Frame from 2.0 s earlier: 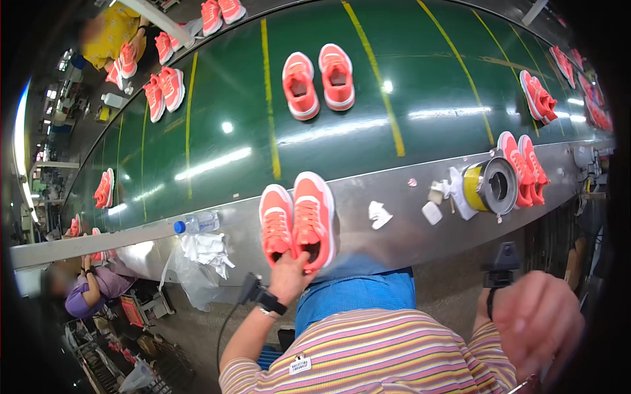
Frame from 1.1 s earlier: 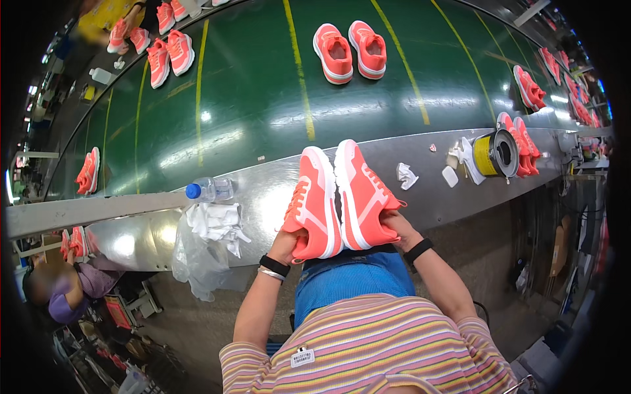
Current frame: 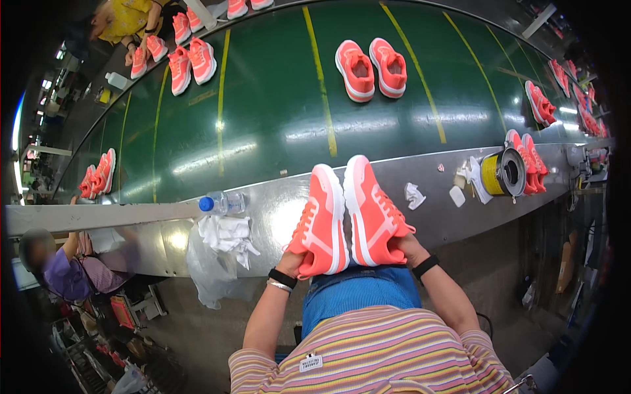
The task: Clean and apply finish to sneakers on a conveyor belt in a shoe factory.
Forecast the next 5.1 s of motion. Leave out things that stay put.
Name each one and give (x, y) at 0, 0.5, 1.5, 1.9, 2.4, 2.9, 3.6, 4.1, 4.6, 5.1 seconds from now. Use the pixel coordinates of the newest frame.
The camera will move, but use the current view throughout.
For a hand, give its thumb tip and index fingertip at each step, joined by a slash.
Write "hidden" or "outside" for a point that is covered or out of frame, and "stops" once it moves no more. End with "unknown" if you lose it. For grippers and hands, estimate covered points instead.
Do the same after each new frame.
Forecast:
coral sneaker with white sole (left foot): (321, 223) (311, 225) (308, 219) stops
coral sneaker with white sole (right foot): (373, 213) (372, 220) (367, 243) (371, 243) (368, 244) (367, 246) (365, 249) (370, 223) (374, 214) (361, 221)
small white wiping cloth: (414, 196) (414, 196) (404, 198) (370, 205) (367, 219) (364, 197) (353, 191) (409, 174) (414, 192) (379, 217)
left hand: (309, 239)/(314, 229) (302, 241)/(302, 229) (364, 245)/(351, 236) (369, 245)/(355, 233) (368, 248)/(354, 232) (362, 249)/(354, 237) (359, 251)/(354, 242) (354, 230)/(361, 226) (388, 245)/(384, 226) (361, 247)/(363, 228)
right hand: (383, 236)/(379, 221) (383, 236)/(378, 223) (406, 198)/(405, 194) (366, 201)/(368, 201) (367, 210)/(368, 209) (364, 195)/(364, 194) (357, 193)/(357, 193) (407, 177)/(408, 171) (416, 198)/(412, 189) (381, 218)/(378, 214)

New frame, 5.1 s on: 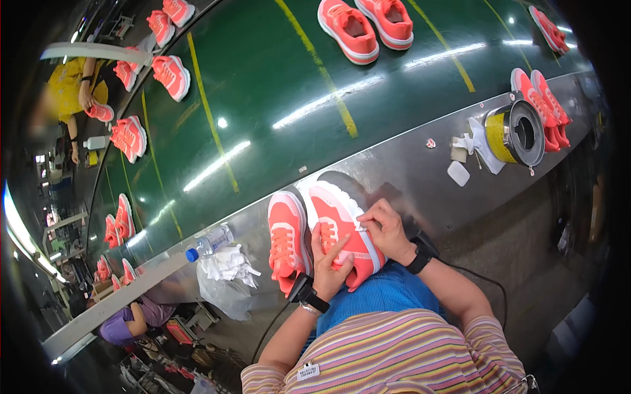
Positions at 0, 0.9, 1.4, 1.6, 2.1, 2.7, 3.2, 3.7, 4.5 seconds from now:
coral sneaker with white sole (left foot): (288, 239) (288, 239) (288, 239) (288, 239) (295, 231) (303, 231) (312, 223) (314, 230) (288, 214)
coral sneaker with white sole (right foot): (345, 229) (349, 230) (347, 229) (350, 227) (364, 214) (360, 218) (343, 215) (354, 215) (339, 195)
small white wiping cloth: (361, 226) (338, 193) (375, 214) (400, 187) stops
left hand: (351, 256)/(348, 237) (352, 255)/(352, 237) (355, 252)/(339, 224) (369, 253)/(345, 218) (293, 265)/(285, 245) (293, 262)/(269, 240) (315, 256)/(284, 236) (289, 237)/(294, 225) (253, 225)/(272, 210)
right hand: (366, 222)/(362, 220) (346, 192)/(344, 191) (382, 213)/(380, 210) (407, 190)/(405, 182) (380, 235)/(376, 205) (375, 239)/(386, 201) (364, 240)/(367, 204) (368, 216)/(367, 192) (359, 181)/(343, 180)

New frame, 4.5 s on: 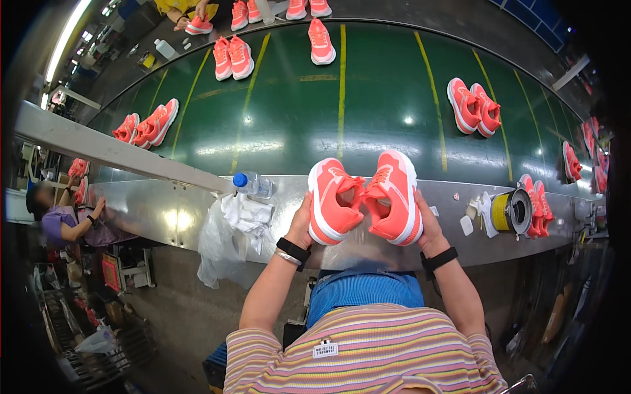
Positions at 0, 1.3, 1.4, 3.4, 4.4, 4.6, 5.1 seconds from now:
coral sneaker with white sole (left foot): (332, 201) (354, 206) (362, 207) (533, 135) stops
coral sneaker with white sole (right foot): (393, 197) (391, 199) (398, 197) (546, 141) stops
coral sneaker with white sole (left foot): (463, 105) (463, 105) (463, 105) (348, 203) (342, 227) (341, 229) (337, 231)
coral sneaker with white sole (right foot): (485, 109) (485, 109) (485, 109) (370, 216) (387, 233) (387, 234) (391, 235)
left hand: (306, 191)/(326, 189) (325, 209)/(331, 211) (325, 206)/(331, 208) (343, 262)/(343, 239) (331, 242)/(334, 232) (328, 244)/(332, 234) (323, 248)/(325, 239)
right hand: (416, 191)/(400, 189) (356, 248)/(361, 229) (365, 242)/(370, 224) (369, 247)/(381, 224) (393, 247)/(387, 238) (396, 249)/(390, 240) (396, 249)/(397, 231)

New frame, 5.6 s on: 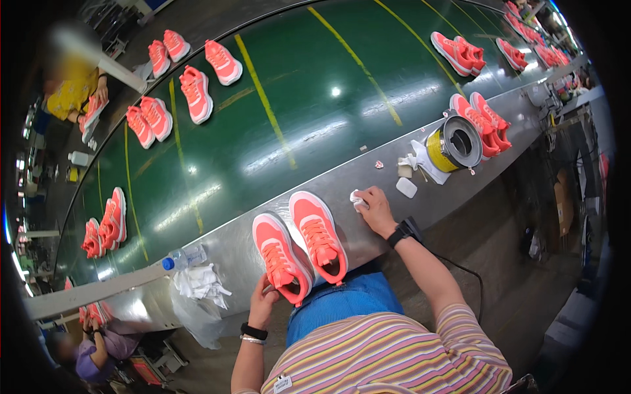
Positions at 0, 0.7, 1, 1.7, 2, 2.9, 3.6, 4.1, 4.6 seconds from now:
coral sneaker with white sole (left foot): (280, 258) (273, 264) (269, 271) (278, 277) (276, 279) (274, 282) (278, 281) stops
small white wiping cloth: (358, 200) (453, 149) (448, 150) (264, 240) (264, 242) (264, 245) (260, 237) (268, 252) (261, 240)
left hand: (275, 292)/(269, 273) (274, 265)/(252, 249) (271, 272)/(244, 252) (268, 279)/(254, 258) (271, 283)/(257, 258) stops
right hand: (360, 203)/(357, 194) (455, 148)/(456, 147) (450, 148)/(450, 148) (266, 237)/(265, 233) (262, 239)/(264, 237) (265, 241)/(267, 241) (261, 235)/(263, 235) (270, 252)/(270, 252) (265, 242)/(266, 241)

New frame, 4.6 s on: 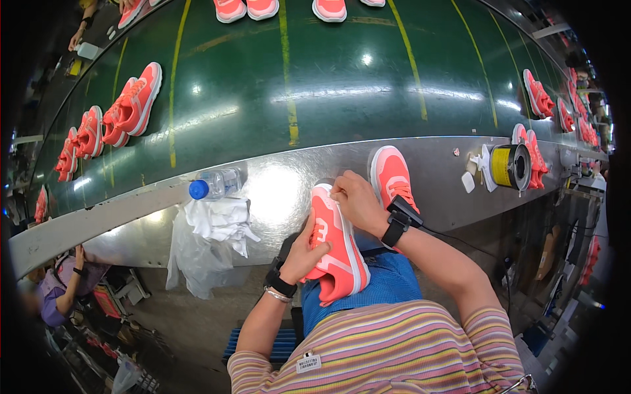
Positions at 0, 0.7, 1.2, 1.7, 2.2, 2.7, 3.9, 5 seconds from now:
coral sneaker with white sole (left foot): (336, 244) (331, 246) (331, 240) (324, 210) (305, 207) (302, 207) stops
small white wiping cloth: (333, 193) (326, 192) (345, 242) (399, 223) (354, 252) (336, 216) (339, 230) (339, 232)
left hand: (329, 245)/(311, 211) (323, 246)/(309, 213) (324, 242)/(309, 208) (321, 208)/(297, 171) (303, 206)/(273, 176) (308, 208)/(273, 177) stops
right hand: (338, 197)/(340, 197) (331, 199)/(327, 197) (350, 247)/(348, 245) (403, 225)/(401, 221) (360, 249)/(359, 245) (343, 215)/(344, 215) (342, 226)/(344, 227) (346, 230)/(346, 231)

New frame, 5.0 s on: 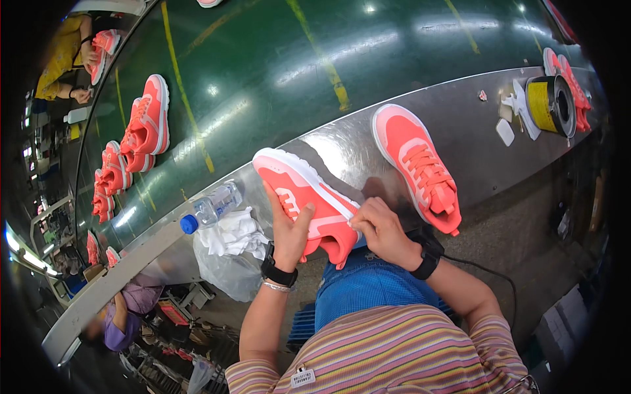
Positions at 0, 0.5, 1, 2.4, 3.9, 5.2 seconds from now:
coral sneaker with white sole (left foot): (306, 205) (305, 204) (308, 204) (318, 191) (318, 191) (328, 198)
coral sneaker with white sole (right foot): (417, 167) (417, 167) (417, 167) (395, 180) (390, 161) (392, 179)
small white wiping cloth: (352, 222) (336, 202) (334, 194) (436, 174) (457, 153) (457, 153)
left hand: (309, 206)/(268, 181) (310, 206)/(268, 181) (311, 206)/(269, 181) (407, 191)/(359, 156) (344, 182)/(335, 153) (337, 232)/(294, 213)
right hand: (357, 219)/(358, 221) (341, 204)/(342, 205) (341, 196)/(342, 197) (430, 175)/(431, 172) (402, 187)/(401, 160) (421, 210)/(425, 169)

